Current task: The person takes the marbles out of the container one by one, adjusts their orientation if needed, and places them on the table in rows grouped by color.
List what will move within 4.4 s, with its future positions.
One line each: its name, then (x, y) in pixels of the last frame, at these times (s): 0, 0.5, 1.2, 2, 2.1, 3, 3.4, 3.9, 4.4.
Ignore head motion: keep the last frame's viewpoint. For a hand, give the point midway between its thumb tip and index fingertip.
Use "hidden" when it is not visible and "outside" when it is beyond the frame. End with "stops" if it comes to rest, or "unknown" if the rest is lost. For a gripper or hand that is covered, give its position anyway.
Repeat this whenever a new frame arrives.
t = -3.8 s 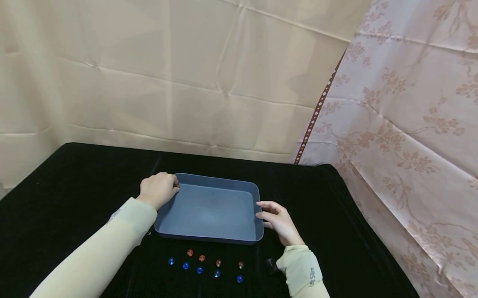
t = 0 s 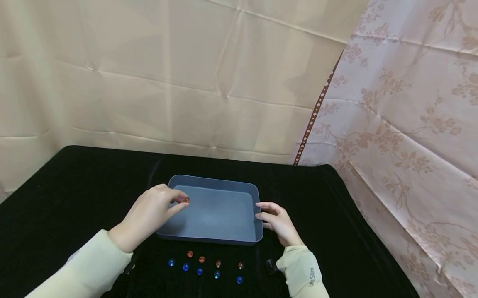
amber-red glass marble: (187, 200) (184, 211) (184, 229) (180, 245) stops
left hand: (189, 205) (187, 216) (186, 233) (183, 250) (183, 250) (179, 254) (178, 252) stops

